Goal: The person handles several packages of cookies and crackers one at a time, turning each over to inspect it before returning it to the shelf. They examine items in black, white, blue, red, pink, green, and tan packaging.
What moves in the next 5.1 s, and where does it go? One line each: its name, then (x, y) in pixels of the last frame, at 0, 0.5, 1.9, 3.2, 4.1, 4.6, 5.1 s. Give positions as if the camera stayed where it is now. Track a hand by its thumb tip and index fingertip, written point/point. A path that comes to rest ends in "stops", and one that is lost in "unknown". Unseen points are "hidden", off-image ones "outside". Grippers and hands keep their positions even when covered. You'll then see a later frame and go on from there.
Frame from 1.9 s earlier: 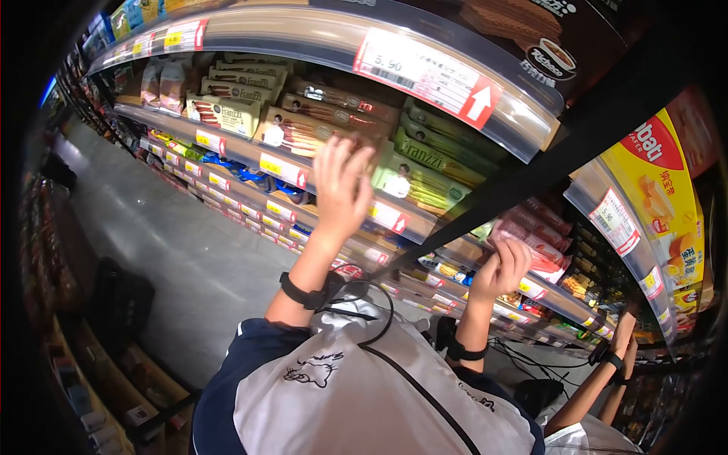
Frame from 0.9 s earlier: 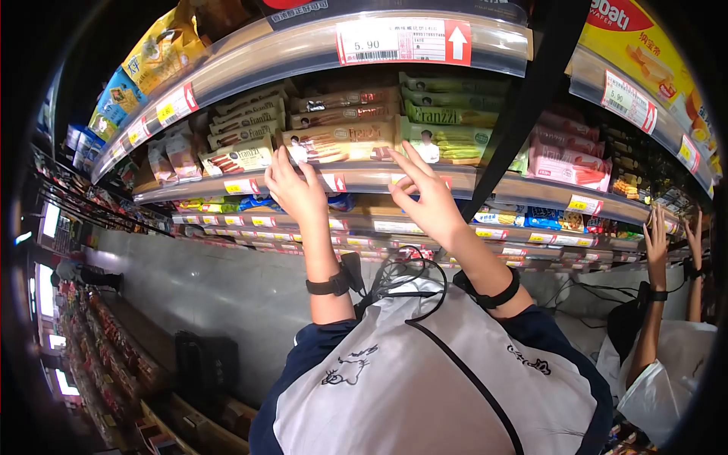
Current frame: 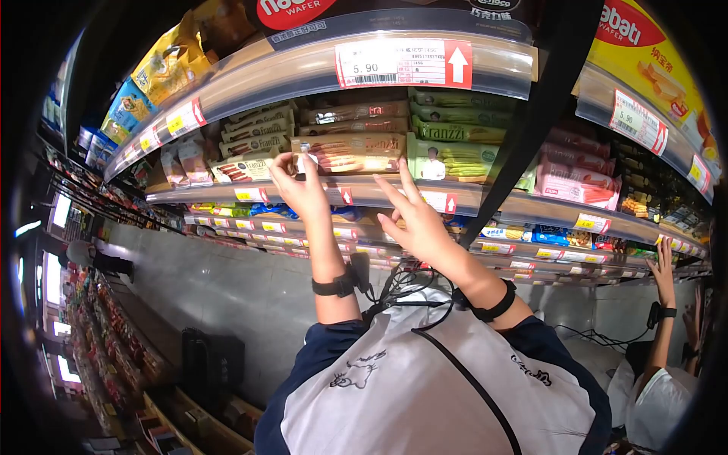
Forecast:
tan Franzzi cookie pack: (348, 154) (337, 153) (489, 211) (349, 160) stops
left hand: (305, 156)/(290, 154) (293, 152)/(267, 137) (374, 225)/(333, 203) (317, 161)/(289, 145) (422, 149)/(414, 128) (411, 154)/(413, 135) (408, 153)/(396, 138)
right hand: (383, 220)/(377, 179) (389, 220)/(381, 183) (507, 225)/(608, 223) (387, 204)/(400, 156) (557, 176)/(554, 169) (526, 160)/(524, 138) (508, 163)/(508, 142)

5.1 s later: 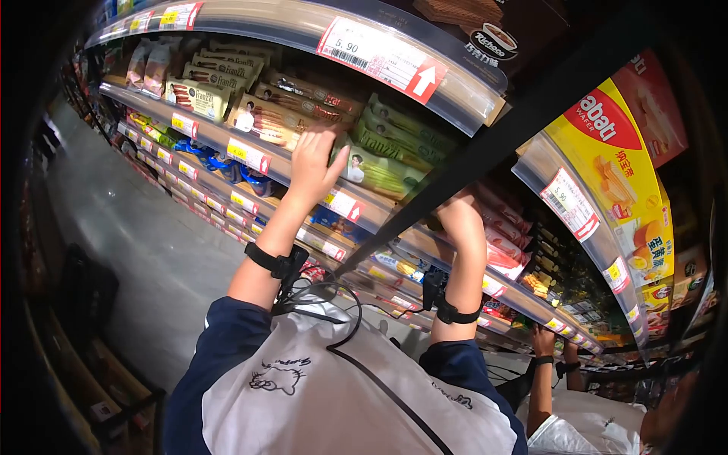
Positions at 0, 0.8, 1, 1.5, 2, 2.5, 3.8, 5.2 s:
green Franzzi cookie pack: (396, 180) (296, 176) (336, 227) (355, 228) (352, 214) (297, 135) (402, 181) (399, 172)
left hand: (342, 149)/(338, 131) (223, 231)/(185, 196) (232, 272)/(195, 223) (222, 270)/(207, 203) (236, 245)/(200, 189) (242, 168)/(209, 143) (373, 161)/(377, 135) (380, 173)/(384, 150)
right hand: (428, 198)/(437, 181) (418, 163)/(440, 152) (422, 164)/(440, 156) (419, 160)/(433, 161) (421, 161)/(436, 160) (423, 165)/(443, 157) stops

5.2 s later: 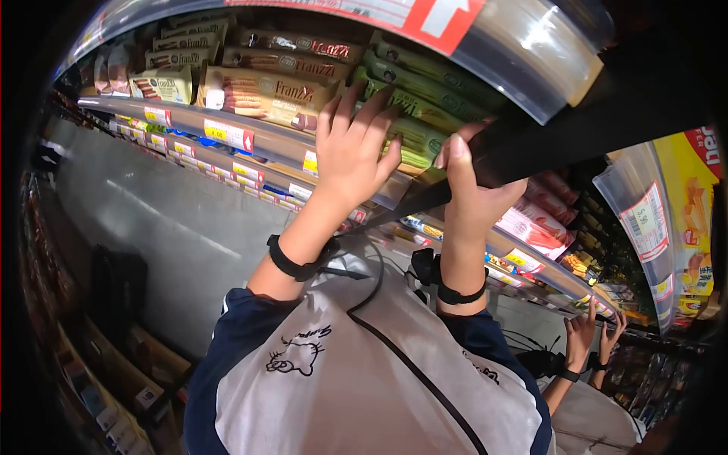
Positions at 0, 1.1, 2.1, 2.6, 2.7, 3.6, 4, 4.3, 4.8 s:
green Franzzi cookie pack: (416, 141) (402, 148) (419, 151) (430, 161) stops
left hand: (392, 138)/(394, 108) (375, 141)/(351, 102) (386, 140)/(390, 108) (359, 134)/(357, 101) (335, 128)/(331, 96) (434, 131)/(438, 113) (439, 134)/(438, 116) (440, 136)/(440, 118) (432, 152)/(444, 134)
right hand: (452, 139)/(480, 120) (460, 113)/(454, 106) (470, 107)/(479, 103) (572, 206)/(577, 196) (570, 218)/(574, 207) (521, 210)/(524, 202) (529, 218)/(536, 211) (531, 217)/(541, 206) (539, 215)/(543, 209)

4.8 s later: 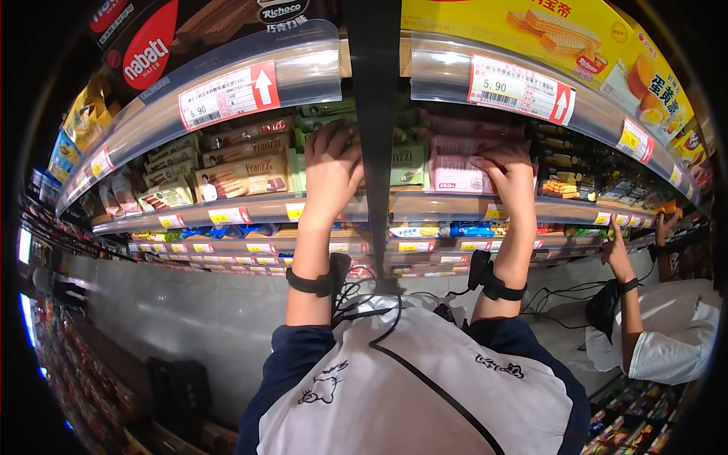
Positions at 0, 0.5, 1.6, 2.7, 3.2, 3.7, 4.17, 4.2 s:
pink Franzzi cookie pack: (481, 174) (485, 158) (411, 235) (427, 234) (428, 244) (432, 246) stops
left hand: (364, 161)/(364, 144) (357, 157)/(360, 142) (351, 263)/(332, 226) (359, 243)/(337, 216) (364, 256)/(344, 228) (368, 258)/(348, 231) (370, 262)/(353, 238) (370, 262)/(354, 238)
right hand: (482, 162)/(484, 155) (506, 154)/(507, 148) (539, 230)/(565, 157) (500, 253)/(548, 166) (508, 245)/(548, 169) (514, 246)/(549, 170) (522, 245)/(546, 167) (522, 245)/(546, 167)

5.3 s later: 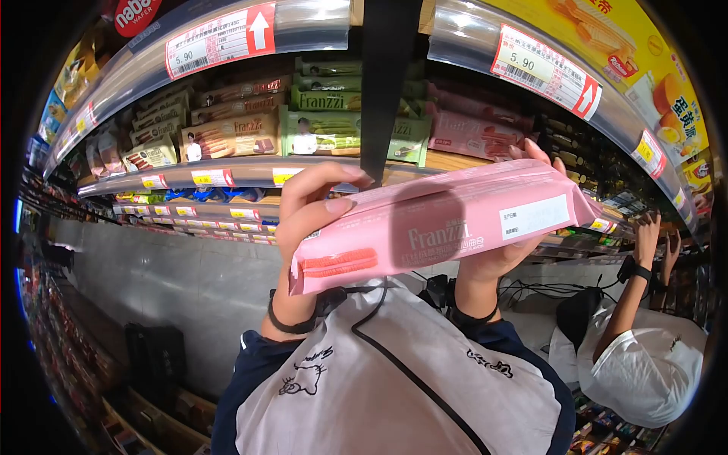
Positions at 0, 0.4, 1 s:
pink Franzzi cookie pack: (441, 223) (477, 208) (492, 153)
left hand: (373, 230)/(345, 203) (429, 245)/(434, 199) (460, 152)/(437, 119)
right hand: (530, 227)/(546, 151) (516, 196)/(528, 146) (518, 166)/(536, 164)

